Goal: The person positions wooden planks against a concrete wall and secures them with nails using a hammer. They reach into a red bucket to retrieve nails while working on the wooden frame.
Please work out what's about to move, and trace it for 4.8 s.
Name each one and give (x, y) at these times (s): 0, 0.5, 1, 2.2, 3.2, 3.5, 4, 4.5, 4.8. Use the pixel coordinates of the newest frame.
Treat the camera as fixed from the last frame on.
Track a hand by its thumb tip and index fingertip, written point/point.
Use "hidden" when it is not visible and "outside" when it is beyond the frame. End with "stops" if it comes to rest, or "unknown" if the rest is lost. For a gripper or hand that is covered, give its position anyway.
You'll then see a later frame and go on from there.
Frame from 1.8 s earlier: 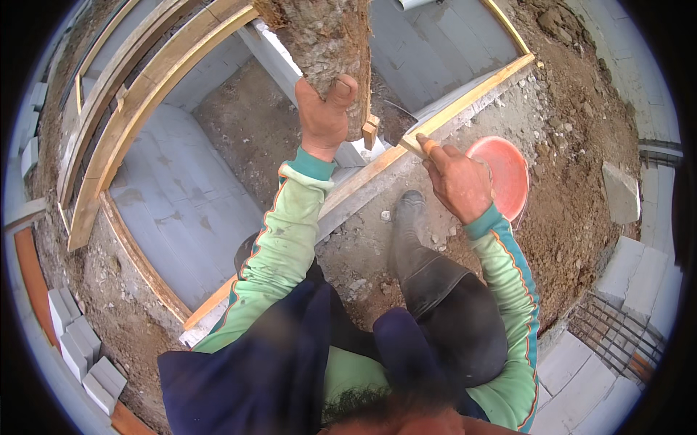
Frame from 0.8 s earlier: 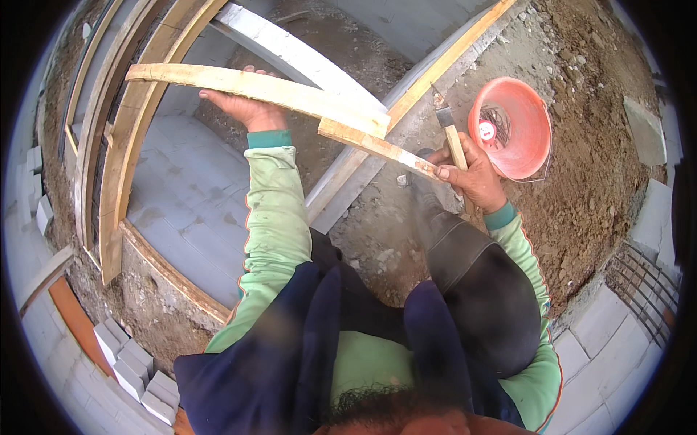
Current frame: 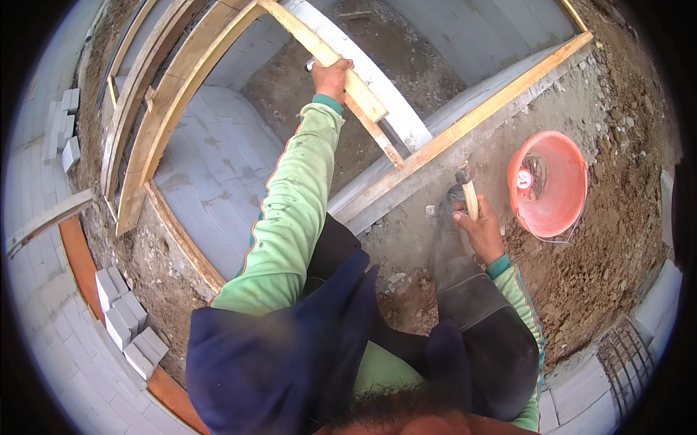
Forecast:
wooden plank with short strip attached: (335, 65) (339, 67) (341, 67) (338, 75) (345, 67) (350, 75) (368, 80) (345, 60) (346, 56)
wooden-handled hatchet hammer: (469, 198) (468, 209) (440, 212) (426, 170) (407, 115) (406, 106) (408, 108) (404, 108) (410, 102)
small black and silver tool: (310, 66) (309, 59) (311, 60) (311, 73) (317, 66) (316, 66) (390, 156) (384, 150) (390, 143)
left hand: (349, 61)/(339, 57) (347, 56)/(336, 51) (346, 55)/(340, 52) (343, 65)/(337, 60) (357, 61)/(351, 63) (357, 62)/(349, 64) (408, 159)/(399, 156) (413, 152)/(401, 158) (416, 147)/(405, 157)
right hand: (456, 214)/(463, 201) (457, 225)/(466, 216) (448, 223)/(453, 212) (448, 176)/(423, 159) (398, 139)/(413, 120) (385, 118)/(400, 113) (392, 114)/(396, 113) (389, 116)/(393, 114) (395, 111)/(403, 108)

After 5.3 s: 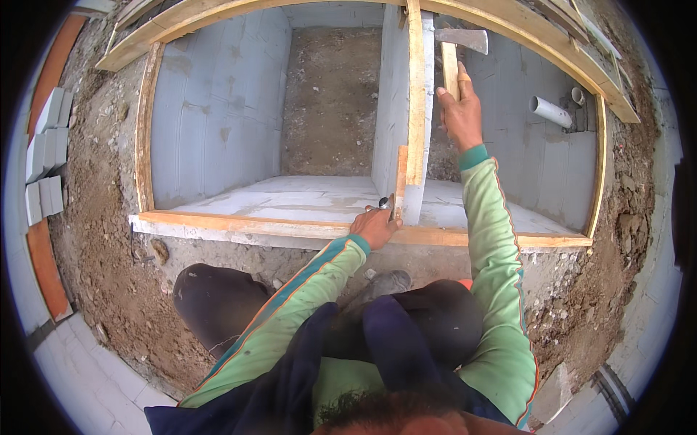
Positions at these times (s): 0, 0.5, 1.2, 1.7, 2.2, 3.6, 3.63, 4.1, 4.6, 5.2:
wooden plank with short strip attached: (416, 109) (418, 104) (411, 122) (407, 132) (413, 122) (411, 112) (412, 114) (414, 115) (404, 108) (408, 112)
wooden-handled hatchet hammer: (450, 65) (433, 10) (470, 127) (441, 236) (407, 269) (401, 274) (401, 275) (399, 286) (407, 286) (405, 294)
small black and silver tool: (383, 203) (384, 206) (376, 201) (379, 189) (380, 188) (374, 184) (374, 185) (376, 197) (371, 189) (373, 190)
left hand: (401, 220)/(386, 221) (401, 224)/(389, 225) (391, 221)/(377, 222) (392, 216)/(388, 203) (398, 215)/(392, 202) (393, 208)/(382, 193) (393, 208)/(382, 194) (397, 221)/(387, 210) (393, 213)/(384, 203) (390, 214)/(382, 205)
right hand: (447, 85)/(460, 62) (435, 30)/(437, 14) (459, 150)/(464, 134) (432, 272)/(453, 258) (401, 305)/(418, 295) (397, 307)/(414, 301) (397, 308)/(414, 301) (395, 316)/(415, 306) (412, 315)/(422, 308) (471, 313)/(477, 308)

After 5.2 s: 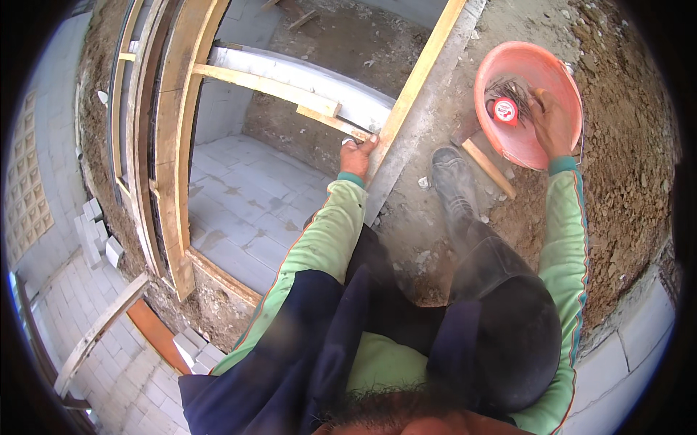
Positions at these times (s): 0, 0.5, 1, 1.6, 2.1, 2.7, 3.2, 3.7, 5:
small black and silver tool: (347, 141) (347, 144) (347, 142) (350, 139) (347, 140) (351, 140) (351, 140) (350, 140) (418, 166)
left hand: (376, 135)/(371, 137) (375, 138)/(370, 138) (373, 135)/(369, 141) (379, 131)/(372, 130) (374, 131)/(368, 129) (378, 134)/(371, 135) (380, 138)/(368, 137) (381, 137)/(369, 135) (447, 186)/(444, 179)
right hand: (534, 100)/(533, 90) (540, 98)/(540, 89) (536, 91)/(538, 80) (535, 88)/(535, 84) (539, 91)/(535, 85) (531, 88)/(534, 83) (530, 89)/(532, 85) (535, 80)/(532, 82) (454, 172)/(457, 169)

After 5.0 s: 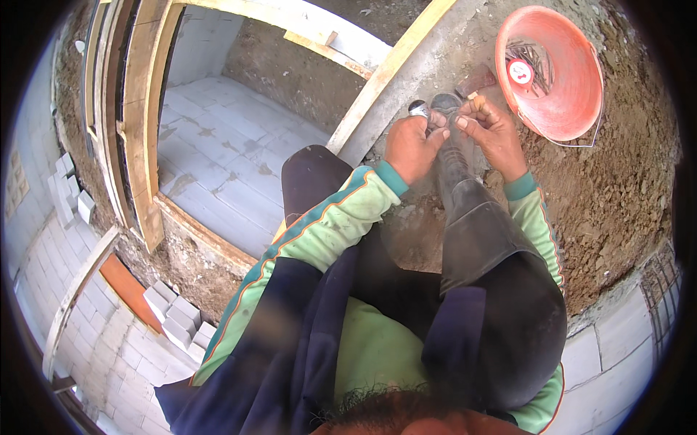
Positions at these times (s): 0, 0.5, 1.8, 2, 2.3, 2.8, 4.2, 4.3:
wooden-handled hatchet hammer: hidden (485, 117) (544, 217) (546, 228) (523, 187) (486, 177) (397, 137) (396, 135)
small black and silver tool: (418, 110) (369, 112) (337, 113) (319, 124) (245, 171) (239, 281) hidden hidden
small bunch of nails: (449, 122) (401, 119) (358, 113) (338, 122) (260, 162) (267, 281) hidden hidden
left hand: (448, 136)/(445, 129) (398, 107)/(397, 106) (361, 118)/(361, 111) (342, 128)/(341, 120) (265, 162)/(264, 158) (273, 278)/(267, 275) (390, 79)/(385, 68) (387, 79)/(382, 68)
right hand: (459, 123)/(462, 120) (493, 146)/(501, 125) (526, 265)/(536, 255) (540, 276)/(550, 265) (532, 215)/(539, 200) (485, 195)/(492, 190) (389, 149)/(388, 148) (389, 147)/(390, 146)

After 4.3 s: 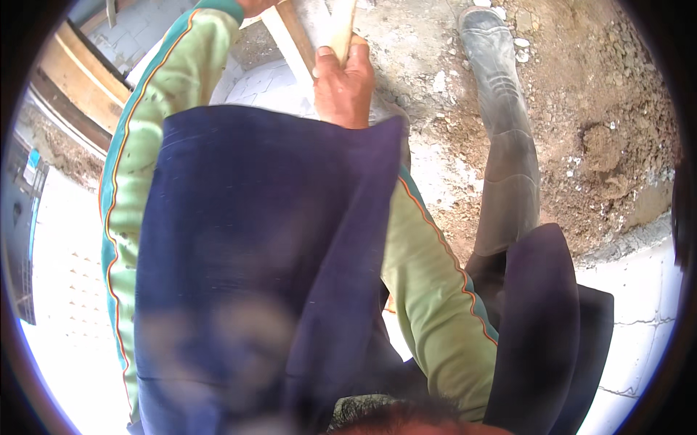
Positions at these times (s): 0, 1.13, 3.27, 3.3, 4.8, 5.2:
wooden-handled hatchet hammer: (341, 27) (360, 32) (360, 12) (359, 13) (366, 15) (362, 19)
left hand: outside outside (276, 14)/(274, 11) (277, 22)/(270, 13) (272, 17)/(254, 12) (253, 15)/(251, 18)
right hand: (326, 50)/(334, 46) (355, 39)/(365, 33) (338, 39)/(345, 38) (335, 42)/(346, 36) (354, 44)/(362, 40) (349, 45)/(355, 42)

